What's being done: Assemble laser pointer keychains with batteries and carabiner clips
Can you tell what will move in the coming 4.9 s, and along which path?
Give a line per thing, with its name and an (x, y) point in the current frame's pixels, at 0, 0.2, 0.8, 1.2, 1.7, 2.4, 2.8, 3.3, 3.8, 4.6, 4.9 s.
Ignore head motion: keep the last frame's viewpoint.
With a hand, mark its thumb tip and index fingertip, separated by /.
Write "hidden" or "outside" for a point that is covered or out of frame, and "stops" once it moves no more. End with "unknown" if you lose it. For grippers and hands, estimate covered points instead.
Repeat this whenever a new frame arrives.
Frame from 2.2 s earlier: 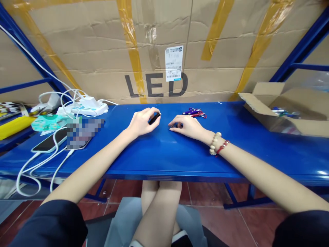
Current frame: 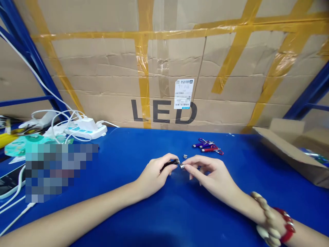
black laser pointer body: (170, 163) (173, 164) (173, 164) (168, 160) (170, 163) (174, 170) (175, 170) (174, 170) (174, 168) (173, 160) (185, 150)
small silver end cap: (182, 166) (184, 165) (173, 186) (176, 191) (185, 168) (185, 167) (185, 168) (185, 168) (185, 166) (173, 182) (180, 162)
left hand: (176, 164)/(180, 164) (178, 166)/(183, 166) (176, 164)/(180, 166) (174, 159)/(175, 159) (177, 164)/(181, 166) (180, 171)/(185, 172) (180, 171)/(184, 174) (180, 171)/(183, 177) (181, 170)/(183, 170) (179, 160)/(182, 158) (175, 152)/(169, 139)
right hand: (185, 165)/(182, 166) (186, 164)/(185, 165) (182, 172)/(183, 172) (178, 196)/(173, 190) (183, 172)/(185, 169) (187, 167)/(182, 165) (186, 168)/(182, 165) (186, 169)/(183, 166) (185, 167)/(183, 169) (173, 184)/(174, 184) (179, 164)/(181, 161)

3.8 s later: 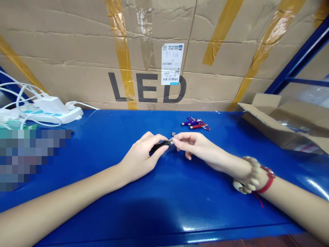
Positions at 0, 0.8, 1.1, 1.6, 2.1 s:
black laser pointer body: (160, 145) (158, 136) (171, 124) (157, 85) hidden
small silver end cap: (172, 142) (159, 158) (166, 137) (143, 93) hidden
left hand: (167, 146)/(169, 146) (164, 135)/(168, 134) (159, 124)/(151, 110) (203, 157)/(198, 155) (204, 159)/(201, 153)
right hand: (172, 142)/(170, 145) (158, 160)/(159, 160) (164, 139)/(167, 137) (141, 91)/(143, 94) (150, 97)/(149, 101)

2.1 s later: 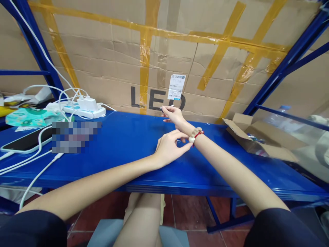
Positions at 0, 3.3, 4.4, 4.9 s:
black laser pointer body: hidden hidden (169, 133) (171, 142)
small silver end cap: hidden hidden (176, 132) (179, 141)
left hand: (191, 142)/(190, 140) (183, 134)/(188, 118) (172, 134)/(176, 135) (175, 142)/(178, 145)
right hand: (162, 107)/(161, 109) (161, 123)/(160, 122) (176, 132)/(177, 133) (178, 141)/(180, 141)

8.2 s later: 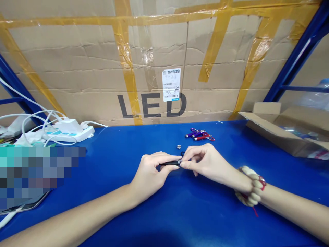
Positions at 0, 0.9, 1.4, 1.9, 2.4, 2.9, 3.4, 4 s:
black laser pointer body: (170, 163) (171, 163) (173, 167) (171, 161) (174, 168) (174, 163) (173, 160) (177, 165)
left hand: (177, 165)/(183, 159) (180, 163)/(182, 165) (177, 167)/(179, 172) (178, 163)/(176, 165) (178, 169)/(180, 171) (178, 165)/(188, 163) (178, 162)/(181, 168) (181, 166)/(184, 172)
right hand: (178, 165)/(180, 166) (184, 159)/(183, 160) (179, 167)/(180, 167) (180, 159)/(179, 162) (180, 169)/(183, 168) (179, 159)/(184, 171) (186, 161)/(182, 158) (186, 163)/(185, 163)

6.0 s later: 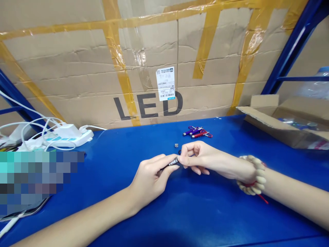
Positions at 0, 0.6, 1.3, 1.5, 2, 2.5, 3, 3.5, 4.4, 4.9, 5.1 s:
black laser pointer body: (171, 163) (173, 162) (172, 167) (172, 167) (171, 165) (168, 164) (165, 158) (166, 159) (169, 165) (171, 162) (173, 163)
small silver end cap: (177, 160) (178, 162) (177, 166) (176, 166) (175, 164) (174, 162) (173, 156) (173, 156) (176, 163) stops
left hand: (176, 165)/(182, 163) (173, 163)/(179, 168) (174, 167)/(179, 173) (174, 168)/(180, 174) (173, 166)/(181, 169) (172, 163)/(181, 162) (170, 157)/(176, 158) (172, 157)/(176, 160) (172, 166)/(173, 169) (175, 162)/(175, 171) (174, 164)/(176, 174)
right hand: (176, 162)/(183, 164) (176, 163)/(180, 168) (176, 168)/(183, 175) (174, 171)/(184, 179) (172, 169)/(183, 179) (172, 166)/(184, 178) (176, 159)/(174, 153) (179, 157)/(176, 156) (175, 166)/(177, 167) (177, 165)/(178, 165) (178, 166)/(178, 164)

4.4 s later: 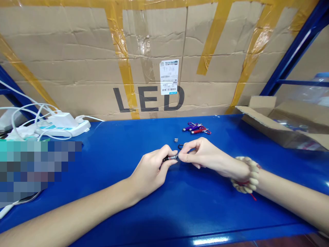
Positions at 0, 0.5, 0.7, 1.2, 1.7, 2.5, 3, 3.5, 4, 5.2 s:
black laser pointer body: (170, 158) (172, 155) (174, 156) (172, 159) (171, 158) (172, 160) (173, 159) (170, 156) (166, 152) (171, 159)
small silver end cap: (177, 156) (178, 154) (179, 156) (178, 157) (178, 155) (179, 158) (178, 156) (178, 152) (176, 149) (178, 158)
left hand: (174, 159)/(174, 161) (176, 156)/(176, 164) (175, 157)/(177, 166) (174, 159)/(176, 167) (175, 159)/(179, 161) (176, 160)/(180, 162) (176, 160)/(180, 161) (176, 157)/(181, 149) (174, 151)/(181, 148) (174, 159)/(174, 162)
right hand: (176, 159)/(177, 160) (179, 158)/(179, 158) (179, 159)/(178, 158) (178, 160)/(182, 163) (177, 159)/(181, 163) (179, 162)/(181, 163) (176, 159)/(184, 163) (177, 155)/(184, 160) (187, 146)/(179, 148) (177, 157)/(180, 158)

